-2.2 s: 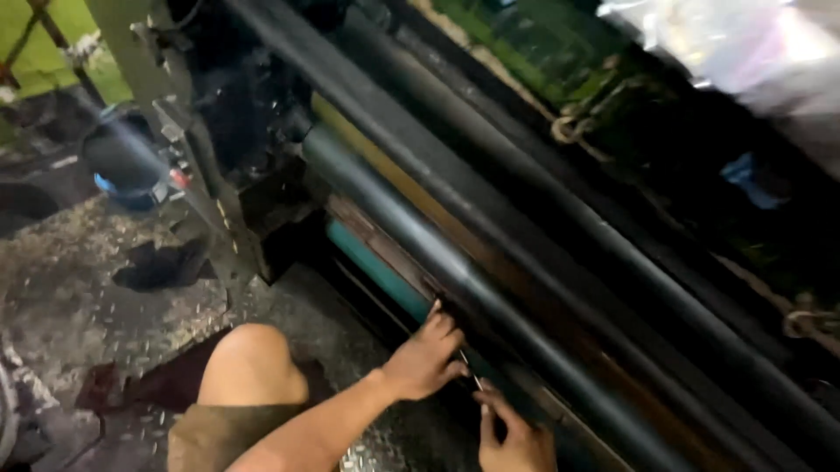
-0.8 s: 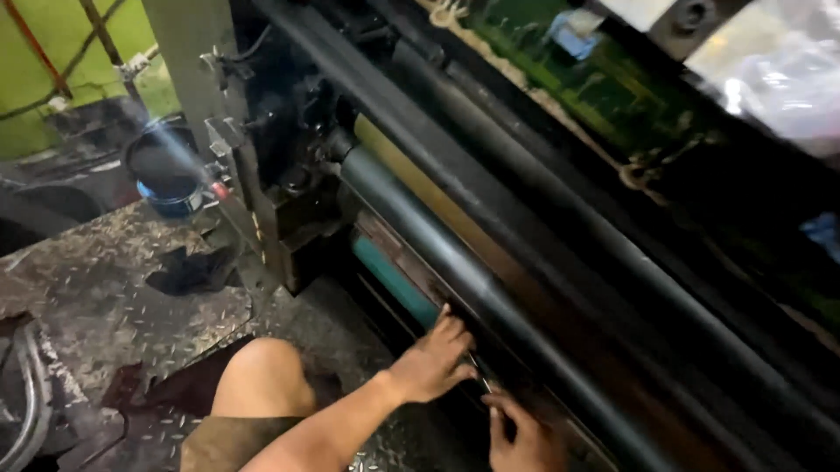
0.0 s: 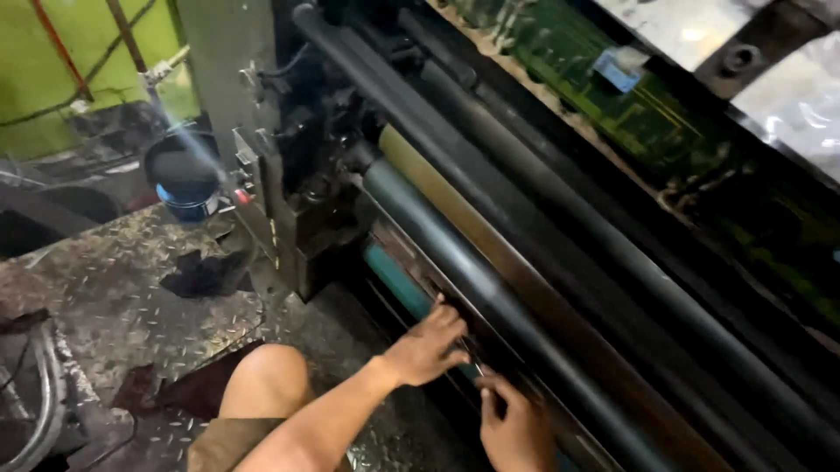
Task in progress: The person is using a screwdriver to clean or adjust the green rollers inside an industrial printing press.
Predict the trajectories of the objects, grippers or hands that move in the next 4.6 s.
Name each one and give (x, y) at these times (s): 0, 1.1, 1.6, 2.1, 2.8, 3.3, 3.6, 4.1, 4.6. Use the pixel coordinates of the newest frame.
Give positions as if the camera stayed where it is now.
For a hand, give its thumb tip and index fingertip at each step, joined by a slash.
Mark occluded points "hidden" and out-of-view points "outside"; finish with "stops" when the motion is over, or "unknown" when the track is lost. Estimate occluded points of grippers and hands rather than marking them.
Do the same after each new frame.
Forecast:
long thin screwdriver: (475, 364) (462, 341) (475, 349) (512, 397) (518, 410) (509, 394) (485, 385) (477, 359) (470, 362)
left hand: (468, 359)/(461, 339) (455, 338)/(450, 317) (466, 347)/(463, 323) (507, 398)/(505, 379) (509, 402)/(505, 381) (504, 393)/(498, 381) (480, 374)/(482, 350) (474, 360)/(469, 342) (472, 363)/(464, 344)
right hand: (489, 403)/(479, 392) (474, 378)/(464, 373) (489, 390)/(478, 380) (529, 451)/(516, 433) (530, 456)/(518, 441) (512, 446)/(509, 415) (493, 419)/(481, 405) (485, 407)/(474, 389) (479, 409)/(468, 399)

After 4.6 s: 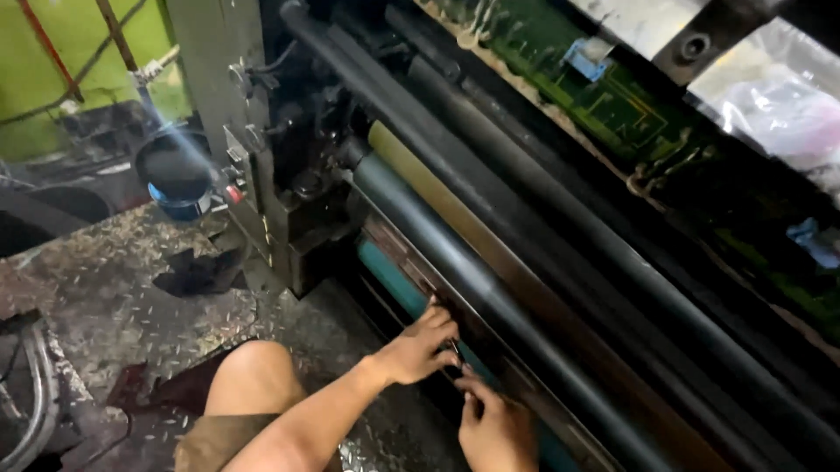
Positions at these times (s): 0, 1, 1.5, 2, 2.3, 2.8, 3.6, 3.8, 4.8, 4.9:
long thin screwdriver: (459, 359) (553, 462) (558, 463) (546, 456) (541, 442) (532, 440) (511, 423) (523, 427) (519, 413) (515, 414)
left hand: (460, 360)/(452, 342) (562, 464)/(551, 442) (559, 463)/(553, 441) (544, 449)/(540, 430) (539, 440)/(531, 422) (528, 433)/(527, 408) (510, 415)/(509, 402) (523, 426)/(514, 409) (513, 411)/(508, 393) (510, 411)/(507, 391)
right hand: (470, 404)/(459, 395) outside outside outside outside outside/(542, 464) outside/(512, 455) outside/(521, 468) (529, 470)/(520, 449) (524, 471)/(516, 448)

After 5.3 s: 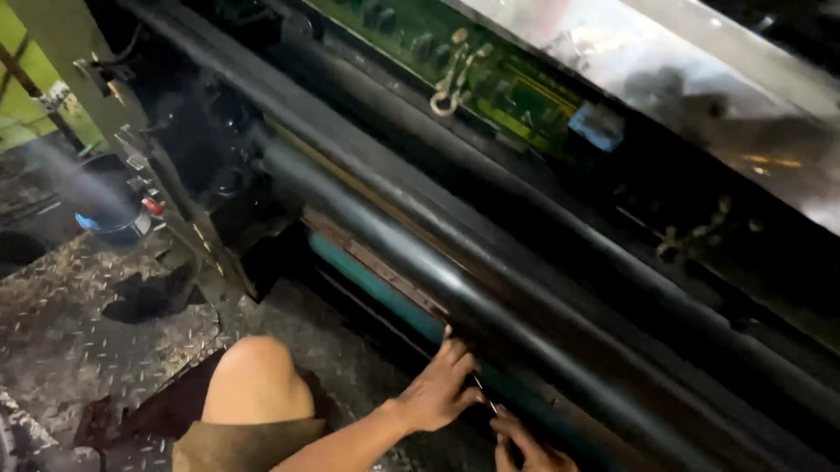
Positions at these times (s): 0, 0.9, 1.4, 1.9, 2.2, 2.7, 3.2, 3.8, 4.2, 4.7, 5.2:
long thin screwdriver: (486, 396) (469, 380) (469, 374) (589, 463) (543, 436) (548, 428) (532, 420) (509, 384) (478, 358) (445, 335) (414, 318)
left hand: (482, 393)/(473, 380) (459, 375)/(455, 355) (465, 367)/(457, 348) (589, 461)/(571, 430) (542, 431)/(540, 410) (544, 424)/(537, 406) (525, 416)/(523, 395) (447, 461)/(445, 427) (430, 462)/(425, 442) (419, 463)/(414, 438) (416, 466)/(408, 442)
right hand: (504, 445)/(496, 429) (484, 419)/(474, 414) (484, 413)/(475, 406) outside outside outside/(561, 471) (549, 471)/(542, 454) (546, 448)/(543, 434) (516, 405)/(513, 397) (476, 379)/(476, 368) (440, 360)/(440, 349)

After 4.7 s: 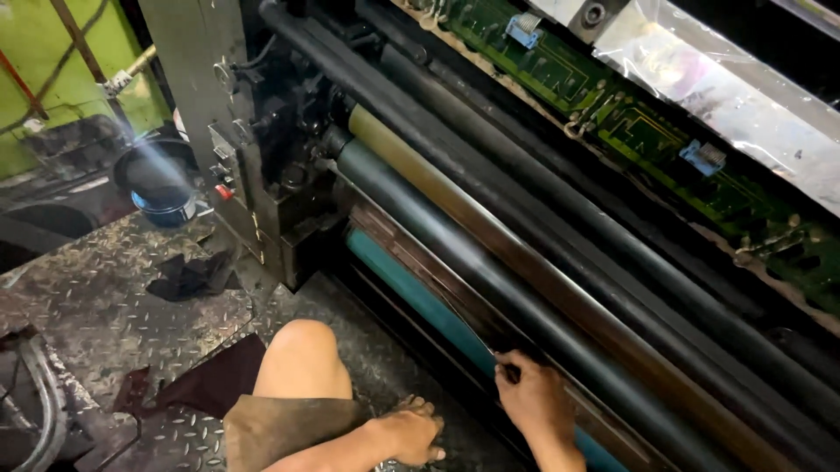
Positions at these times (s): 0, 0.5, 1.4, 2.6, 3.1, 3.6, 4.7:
long thin screwdriver: (474, 333) (445, 315) (484, 340) (497, 356) (471, 333) (456, 322) (420, 318)
left hand: (437, 454)/(431, 433) (435, 456)/(426, 436) (379, 342)/(370, 342) (382, 344)/(370, 338) (383, 340)/(370, 336) (382, 334)/(372, 335) (376, 288)/(387, 244)
right hand: (502, 375)/(501, 366) (467, 355)/(467, 346) (506, 375)/(504, 362) (527, 390)/(519, 374) (500, 364)/(494, 353) (480, 350)/(478, 341) (436, 363)/(438, 354)

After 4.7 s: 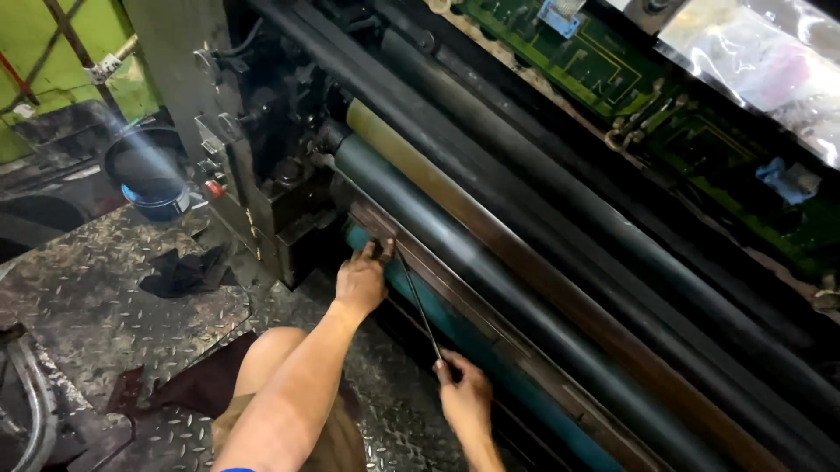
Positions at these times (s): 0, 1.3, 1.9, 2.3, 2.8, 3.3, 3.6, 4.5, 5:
long thin screwdriver: (424, 319) (390, 426) (385, 420) (387, 424) (404, 433) (549, 425) (572, 423) (523, 372) (470, 324)
left hand: (377, 286)/(389, 240) (310, 378)/(322, 354) (310, 393)/(342, 376) (293, 398)/(313, 386) (309, 379)/(317, 368) (376, 369)/(369, 359) (409, 385)/(405, 370) (398, 380)/(398, 363) (402, 379)/(390, 367)
right hand: (441, 367)/(442, 357) (419, 457)/(417, 435) (419, 456)/(416, 442) (424, 463)/(420, 447) (432, 464)/(425, 451) outside/(588, 456) outside/(608, 451) (556, 408)/(550, 399) (488, 347)/(489, 345)

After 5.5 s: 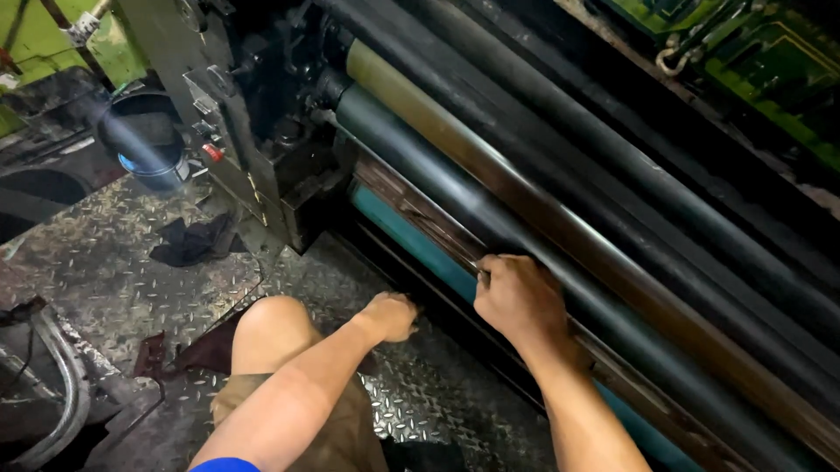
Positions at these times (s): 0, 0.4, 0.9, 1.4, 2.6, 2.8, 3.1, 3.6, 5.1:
long thin screwdriver: (457, 253) (447, 255) (436, 265) (420, 267) (414, 394) (410, 391) (411, 390) (418, 394) (474, 280)
left hand: (416, 330)/(403, 317) (409, 320)/(402, 312) (395, 262)/(377, 222) (386, 244)/(377, 216) (341, 337)/(350, 334) (346, 342)/(361, 343) (339, 348)/(362, 346) (344, 333)/(343, 330) (449, 319)/(448, 293)
right hand: (483, 277)/(478, 275) (475, 277)/(468, 274) (456, 307)/(453, 301) (423, 312)/(422, 301) (442, 433)/(437, 425) (442, 434)/(433, 423) (436, 430)/(433, 415) (447, 430)/(443, 419) (494, 305)/(494, 302)

